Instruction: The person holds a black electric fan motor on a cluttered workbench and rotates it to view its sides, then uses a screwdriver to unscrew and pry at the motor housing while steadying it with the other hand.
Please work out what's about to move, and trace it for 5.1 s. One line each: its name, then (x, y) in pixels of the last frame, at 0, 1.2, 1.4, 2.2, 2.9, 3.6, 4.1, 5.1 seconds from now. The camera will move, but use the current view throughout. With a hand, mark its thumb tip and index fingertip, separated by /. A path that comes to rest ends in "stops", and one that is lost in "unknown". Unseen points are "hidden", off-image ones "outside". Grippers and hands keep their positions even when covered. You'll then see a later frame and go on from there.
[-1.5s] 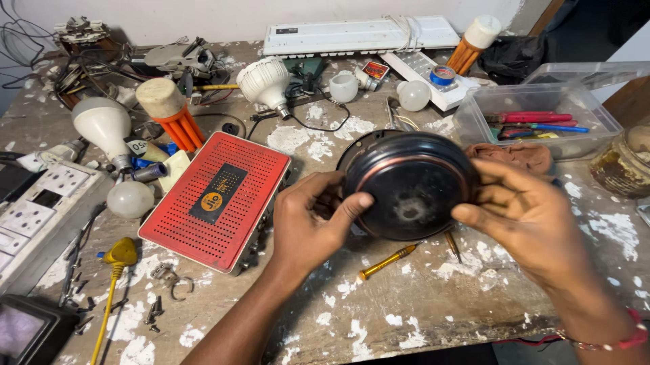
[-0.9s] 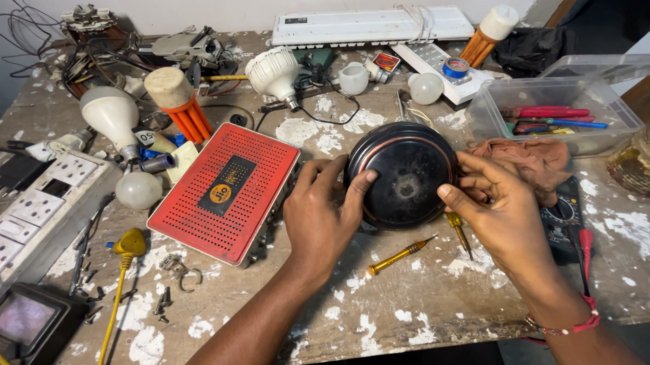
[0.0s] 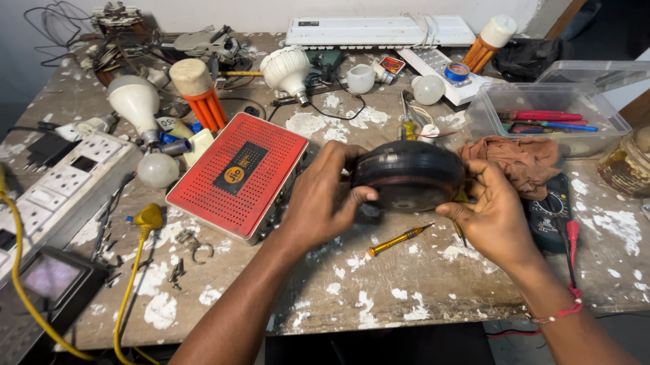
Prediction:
black electric fan motor: (407, 176) (385, 202) (384, 206) (379, 205) (371, 206) (368, 199) (376, 199) (363, 192)
left hand: (381, 193)/(358, 155) (340, 219)/(340, 185) (337, 220)/(340, 199) (329, 235)/(333, 229) (351, 249)/(317, 187) (355, 236)/(324, 170) (358, 235)/(332, 170) (348, 239)/(316, 168)
right hand: (437, 207)/(451, 168) (408, 236)/(432, 197) (435, 227)/(430, 203) (436, 218)/(423, 206) (382, 218)/(410, 172) (362, 217)/(393, 171) (374, 222)/(399, 169) (367, 220)/(375, 172)

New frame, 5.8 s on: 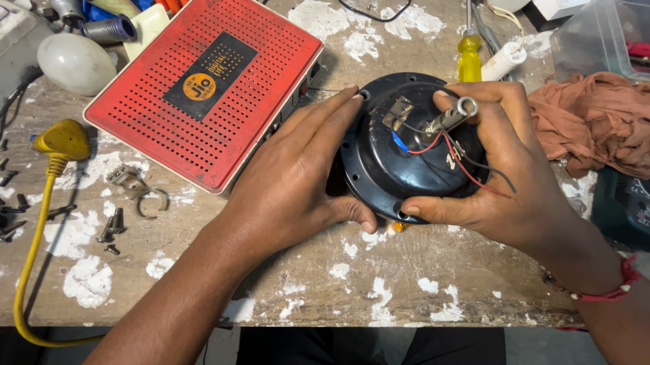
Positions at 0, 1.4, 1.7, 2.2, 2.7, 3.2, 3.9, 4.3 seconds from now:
black electric fan motor: (416, 145) (407, 138) (409, 138) (398, 147) (406, 154) (409, 145) (414, 142) (414, 143)
left hand: (368, 237)/(351, 98) (371, 237)/(351, 87) (347, 130)/(325, 97) (337, 126)/(327, 123) (344, 130)/(333, 148) (346, 122)/(335, 133) (344, 137)/(344, 129) (343, 142)/(340, 135)
right hand: (406, 214)/(439, 98) (394, 210)/(435, 100) (389, 203)/(448, 99) (379, 206)/(432, 116) (380, 209)/(451, 126) (379, 207)/(459, 131) (389, 222)/(431, 122) (393, 220)/(426, 130)

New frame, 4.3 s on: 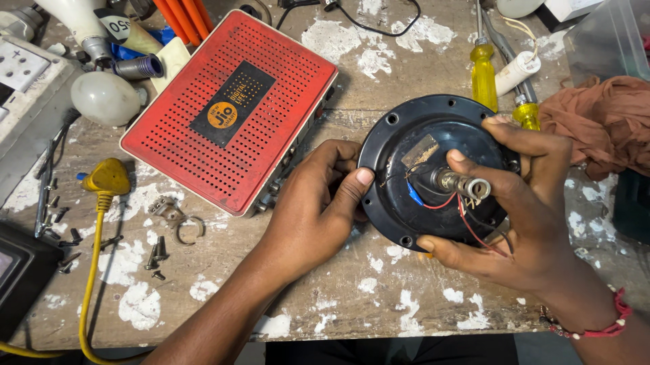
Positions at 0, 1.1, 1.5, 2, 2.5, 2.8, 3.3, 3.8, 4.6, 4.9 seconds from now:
black electric fan motor: (438, 172) (438, 174) (437, 175) (441, 174) (445, 178) (449, 183) (451, 199) (458, 197) (451, 193) (458, 193)
left hand: (368, 173)/(365, 163) (370, 178)/(368, 162) (372, 184)/(368, 160) (373, 180)/(368, 161) (373, 160)/(360, 193) (376, 167)/(365, 187) (384, 191)/(371, 158) (378, 196)/(371, 156) (385, 171)/(373, 134) (395, 168)/(381, 130)
right hand: (421, 246)/(450, 164) (424, 242)/(448, 161) (424, 248)/(449, 168) (428, 242)/(450, 159) (450, 216)/(471, 143) (460, 219)/(474, 150) (455, 245)/(479, 168) (462, 245)/(488, 170) (460, 247)/(493, 170) (455, 244)/(495, 159)

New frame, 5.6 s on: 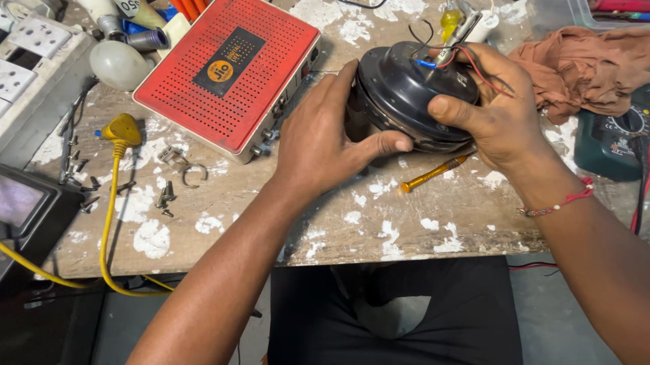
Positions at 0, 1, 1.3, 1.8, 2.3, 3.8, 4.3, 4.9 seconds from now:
black electric fan motor: (416, 97) (414, 102) (416, 100) (415, 98) (421, 95) (441, 88) (419, 102) (405, 107)
left hand: (410, 159)/(352, 64) (392, 191)/(364, 56) (391, 131)/(359, 67) (393, 127)/(363, 56) (360, 91)/(359, 85) (376, 107)/(378, 44) (366, 105)/(355, 44) (351, 106)/(343, 52)
right hand: (435, 106)/(437, 57) (407, 152)/(434, 72) (405, 155)/(435, 68) (432, 126)/(432, 66) (445, 123)/(443, 75) (503, 91)/(494, 42) (469, 107)/(478, 54) (447, 113)/(457, 58)

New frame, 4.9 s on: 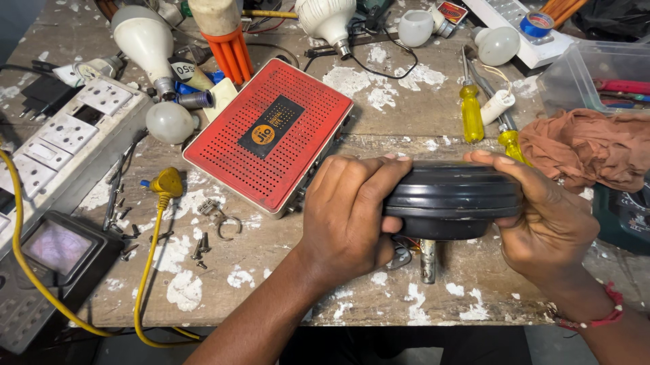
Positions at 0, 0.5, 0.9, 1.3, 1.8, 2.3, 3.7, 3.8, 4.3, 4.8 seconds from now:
black electric fan motor: (449, 200) (428, 185) (422, 181) (423, 171) (424, 167) (423, 174) (415, 170) (416, 169) (421, 170) (403, 166)
left hand: (407, 205)/(400, 157) (361, 186)/(379, 142) (367, 159)/(374, 141) (383, 140)/(376, 137) (400, 134)/(379, 141) (406, 143)/(379, 148) (382, 130)/(379, 144) (384, 130)/(381, 141) (380, 135)/(388, 131) (360, 132)/(357, 139)
right hand: (482, 199)/(493, 157) (484, 193)/(472, 142) (482, 170)/(453, 130) (480, 156)/(452, 117) (490, 148)/(453, 109) (484, 155)/(455, 123) (476, 148)/(452, 113) (478, 151)/(454, 115) (477, 154)/(457, 114) (454, 202)/(434, 133)

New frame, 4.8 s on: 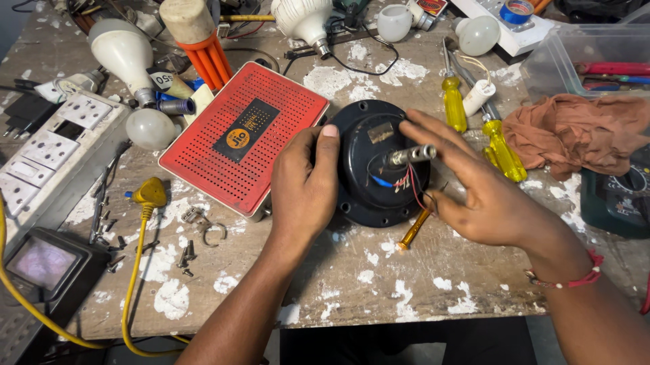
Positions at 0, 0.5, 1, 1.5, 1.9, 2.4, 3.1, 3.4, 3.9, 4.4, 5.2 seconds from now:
black electric fan motor: (376, 163) (373, 167) (397, 164) (394, 162) (383, 159) (391, 155) (399, 163) (401, 166) (411, 163) (403, 169) (391, 180)
left hand: (330, 131)/(330, 138) (352, 189)/(320, 113) (407, 240)/(341, 114) (398, 235)/(324, 110) (368, 181)/(327, 126) (351, 157)/(347, 121) (357, 184)/(353, 120) (362, 170)/(360, 121) (368, 186)/(368, 134) (365, 195)/(361, 143) (352, 196)/(340, 157)
right hand: (430, 196)/(402, 129) (385, 209)/(405, 129) (423, 176)/(420, 131) (419, 186)/(417, 124) (390, 209)/(403, 134) (450, 151)/(443, 119) (454, 138)/(430, 140) (458, 142)/(437, 133) (468, 152)/(459, 121) (459, 157)/(450, 119) (446, 174)/(429, 133)

